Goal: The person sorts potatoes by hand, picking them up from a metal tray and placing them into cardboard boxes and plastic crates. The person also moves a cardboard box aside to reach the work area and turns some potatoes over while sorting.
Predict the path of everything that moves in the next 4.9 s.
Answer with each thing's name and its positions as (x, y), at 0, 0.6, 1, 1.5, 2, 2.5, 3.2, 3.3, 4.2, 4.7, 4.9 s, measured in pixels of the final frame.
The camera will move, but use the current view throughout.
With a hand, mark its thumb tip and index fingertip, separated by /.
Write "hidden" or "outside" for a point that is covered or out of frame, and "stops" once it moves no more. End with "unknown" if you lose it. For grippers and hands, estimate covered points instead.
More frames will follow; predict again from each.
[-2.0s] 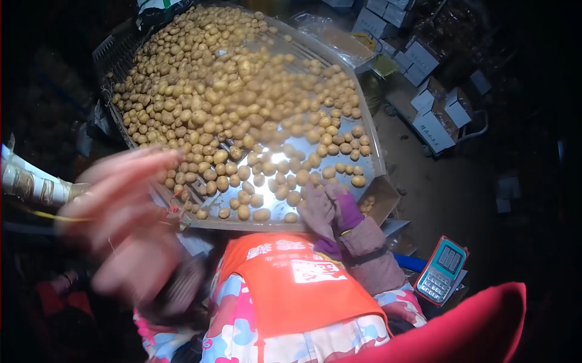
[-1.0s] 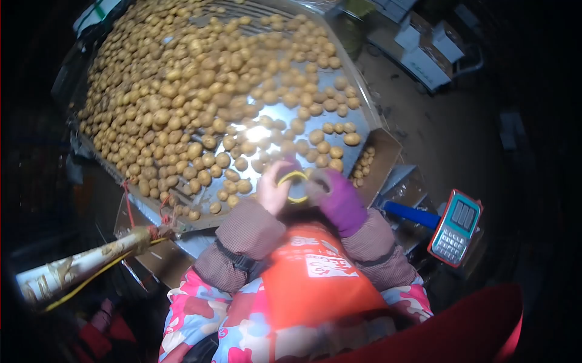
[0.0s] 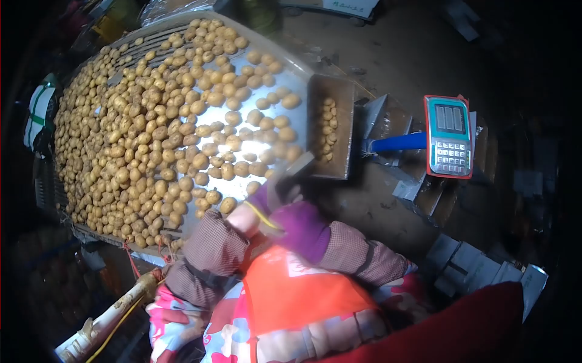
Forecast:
round yellow potato: hidden hidden hidden (202, 114) (207, 179) (197, 280) hidden hidden hidden hidden hidden
small yellow potato: hidden hidden hidden hidden hidden hidden hidden hidden (165, 314) (202, 273) (198, 247)
left hand: (297, 196)/(296, 180) (246, 176)/(254, 163) (211, 172)/(223, 158) (219, 196)/(200, 188) (208, 172)/(207, 161) (186, 277)/(191, 275) (203, 233)/(204, 221) (215, 234)/(204, 214) (184, 323)/(182, 318) (189, 262)/(200, 260) (180, 239)/(196, 231)
right hand: (266, 234)/(272, 227) (236, 237)/(244, 228) (222, 235)/(230, 225) (201, 121)/(200, 104) (190, 116)/(192, 107) (271, 128)/(256, 117) (182, 152)/(185, 144) (190, 153)/(191, 143) (220, 237)/(208, 233) (220, 228)/(206, 223) (229, 214)/(214, 205)

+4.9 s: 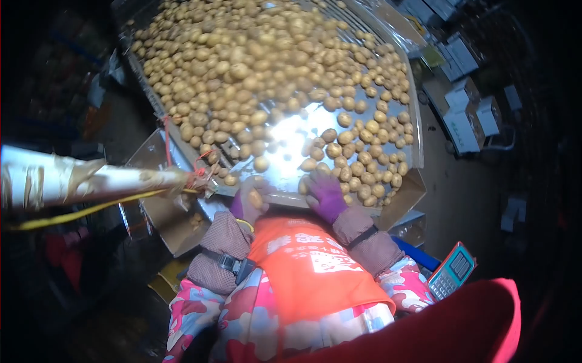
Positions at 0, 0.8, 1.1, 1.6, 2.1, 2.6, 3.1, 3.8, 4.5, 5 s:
small yellow potato: (256, 197) (264, 188) (264, 188) (263, 188) hidden hidden hidden hidden hidden hidden
oval yellow potato: hidden hidden hidden hidden hidden (360, 96) outside hidden hidden hidden
left hand: (251, 177)/(266, 183) (261, 167)/(272, 173) (259, 167)/(270, 173) (259, 167)/(270, 174) (339, 144)/(345, 144) (251, 174)/(238, 165) (251, 176)/(234, 167) (255, 174)/(239, 164) (324, 174)/(328, 158) (286, 161)/(281, 143)
right hand: (310, 199)/(307, 182) (378, 174)/(384, 157) (345, 192)/(347, 174) (375, 129)/(379, 120) (361, 140)/(354, 135) (356, 104)/(350, 100) outside (345, 127)/(356, 117) (334, 163)/(332, 150) (397, 190)/(401, 176)

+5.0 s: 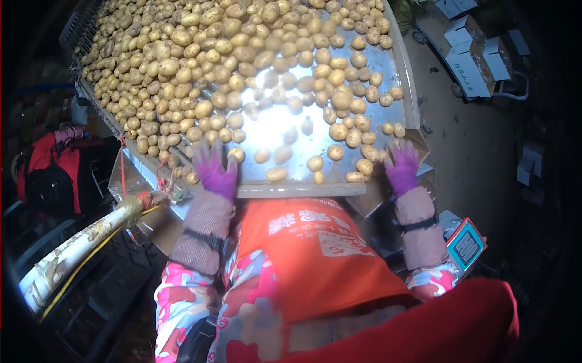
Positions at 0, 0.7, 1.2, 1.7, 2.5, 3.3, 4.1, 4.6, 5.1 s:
oval yellow potato: hidden (311, 149) (228, 197) hidden hidden hidden hidden hidden hidden
handful of large potatoes: hidden hidden hidden hidden (174, 231) (202, 178) (189, 160) (181, 153) (175, 144)
left hand: (231, 156)/(218, 139) (293, 155)/(295, 145) (243, 194)/(238, 179) (162, 230)/(163, 225) (181, 225)/(185, 216) (194, 165)/(204, 156) (177, 151)/(191, 134) (167, 145)/(180, 131) (162, 138)/(174, 127)
right hand: (388, 161)/(392, 143) (320, 157)/(317, 143) (282, 97)/(277, 76) (198, 122)/(190, 104) (158, 82)/(146, 66) (153, 66)/(139, 54) (186, 99)/(184, 93) (209, 57)/(207, 52) (207, 4)/outside

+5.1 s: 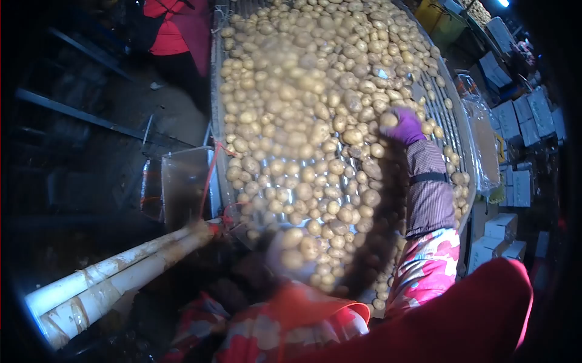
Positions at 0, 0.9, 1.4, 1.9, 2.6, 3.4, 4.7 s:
handful of large potatoes: (297, 248) (260, 288) (221, 288) (134, 222) hidden hidden hidden
large round potato: (388, 121) (337, 215) (371, 212) (227, 281) (126, 210) hidden hidden
left hand: (287, 230)/(306, 236) (259, 272)/(281, 271) (202, 275)/(227, 273) (127, 226)/(133, 219) (140, 229)/(148, 224) (247, 280)/(257, 282) (169, 232)/(179, 226)
right hand: (383, 126)/(389, 110) (331, 229)/(342, 205) (359, 218)/(374, 198) (225, 293)/(226, 273) (233, 297)/(224, 282) (336, 232)/(339, 209) (273, 280)/(274, 267)

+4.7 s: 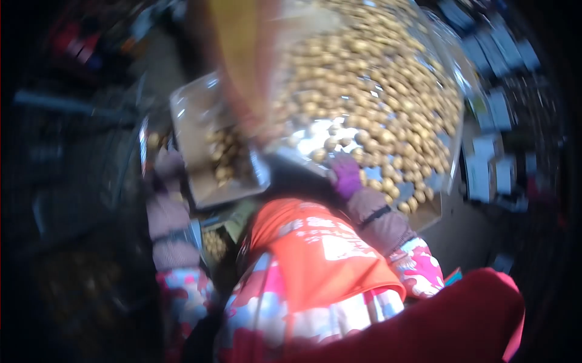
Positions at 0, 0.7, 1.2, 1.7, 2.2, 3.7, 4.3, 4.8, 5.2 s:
round yellow potato: hidden hidden hidden hidden (356, 163) (338, 173) hidden hidden hidden
blemished yellow potato: hidden hidden hidden hidden hidden hidden (378, 113) (244, 162) (360, 145)
left hand: (205, 154)/(214, 147) (337, 147)/(333, 153) (334, 145)/(330, 153) (331, 144)/(331, 153) (361, 168)/(361, 159) (347, 150)/(351, 149) (352, 141)/(359, 140) (236, 151)/(251, 150) (369, 147)/(365, 145)
right hand: (330, 172)/(328, 157) (414, 194)/(424, 185) (407, 175)/(413, 166) (413, 137)/(418, 132) (399, 148)/(398, 145) (384, 110)/(385, 101) (374, 120)/(376, 107) (410, 96)/(414, 91) (380, 143)/(377, 125)

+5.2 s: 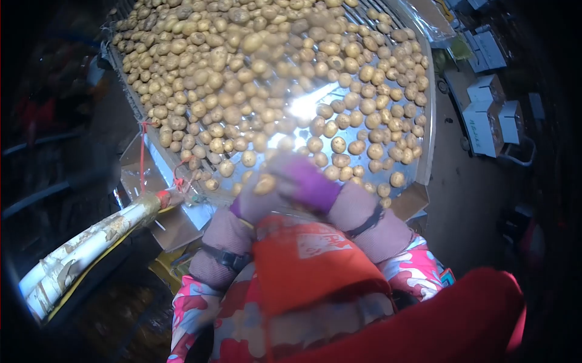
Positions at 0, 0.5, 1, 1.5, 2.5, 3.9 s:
blemished yellow potato: (265, 184) (237, 202) (234, 203) (231, 203) (137, 256) hidden
left hand: (273, 187)/(277, 177) (227, 185)/(240, 184) (223, 185)/(238, 183) (248, 201)/(242, 180) (127, 259)/(128, 253) (241, 181)/(253, 185)
right hand: (277, 185)/(266, 164) (322, 135)/(330, 116) (396, 95)/(406, 85) (313, 190)/(309, 179) (240, 235)/(233, 222) (318, 171)/(313, 150)

